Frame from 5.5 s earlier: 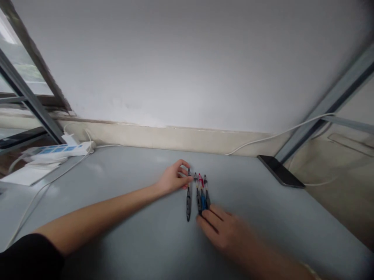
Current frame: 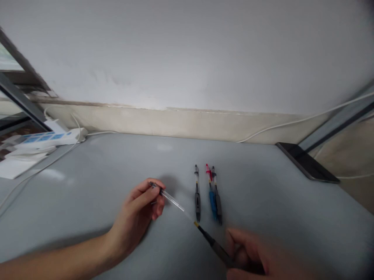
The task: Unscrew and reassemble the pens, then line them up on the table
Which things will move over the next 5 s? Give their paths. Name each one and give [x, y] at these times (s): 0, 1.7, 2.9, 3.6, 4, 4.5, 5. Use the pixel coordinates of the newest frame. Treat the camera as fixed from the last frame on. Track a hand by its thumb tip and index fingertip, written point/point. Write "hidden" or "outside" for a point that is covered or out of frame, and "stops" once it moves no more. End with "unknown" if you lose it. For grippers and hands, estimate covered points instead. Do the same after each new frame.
black gel pen with grey grip: [198, 226] [194, 224] [194, 223] [183, 227] [184, 226] [183, 220] [183, 224]
left hand: [165, 187]/[164, 188] [177, 215]/[180, 213] [181, 212]/[183, 208] [184, 204]/[183, 178] [185, 201]/[183, 181] [185, 199]/[179, 176] [183, 199]/[179, 182]

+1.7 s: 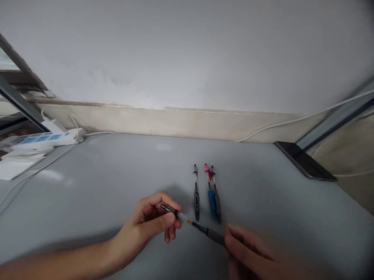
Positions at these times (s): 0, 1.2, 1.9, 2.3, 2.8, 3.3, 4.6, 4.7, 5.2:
black gel pen with grey grip: [193, 223] [193, 223] [182, 226] [183, 225] [182, 219] [182, 224] [183, 227] [185, 222] [191, 190]
left hand: [176, 215]/[179, 212] [180, 212]/[182, 207] [183, 204]/[182, 177] [184, 200]/[181, 180] [184, 198]/[178, 175] [182, 199]/[178, 182] [182, 198]/[176, 183] [185, 196]/[177, 179] [196, 172]/[193, 160]

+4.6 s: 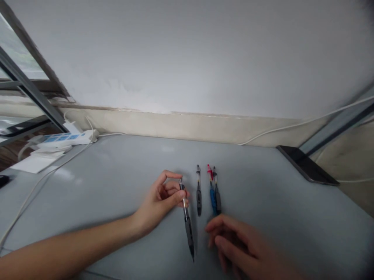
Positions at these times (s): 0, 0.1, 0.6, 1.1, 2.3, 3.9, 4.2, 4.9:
black gel pen with grey grip: [186, 216] [188, 213] [194, 187] stops
red and blue pen: [212, 189] [212, 189] [212, 189] [212, 189] hidden [203, 227] [202, 224] [202, 223]
left hand: [186, 192]/[181, 180] [189, 190]/[181, 176] [198, 171]/[196, 161] [190, 210]/[196, 193] [184, 224]/[192, 223] [186, 214]/[180, 242] [185, 211]/[180, 239] [181, 210]/[178, 237]
right hand: [207, 236]/[206, 237] [208, 237]/[205, 236] [208, 239]/[205, 237] [228, 223]/[213, 219] unknown

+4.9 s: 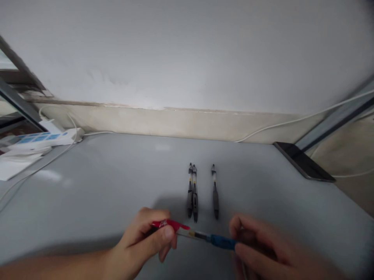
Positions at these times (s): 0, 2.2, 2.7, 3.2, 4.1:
left hand: [174, 223]/[172, 253] [179, 231]/[179, 255] [176, 227]/[176, 253] [175, 225]/[175, 253] [178, 225]/[176, 252]

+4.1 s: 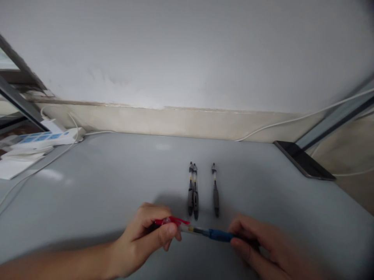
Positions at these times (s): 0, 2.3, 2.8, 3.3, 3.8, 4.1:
red and blue pen: [198, 230] [181, 222] [180, 221] [182, 214] [185, 186] [186, 189]
left hand: [179, 223]/[177, 249] [183, 196]/[176, 182] [182, 194]/[176, 181] [185, 189]/[177, 174] [191, 172]/[187, 159] [191, 177]/[187, 165]

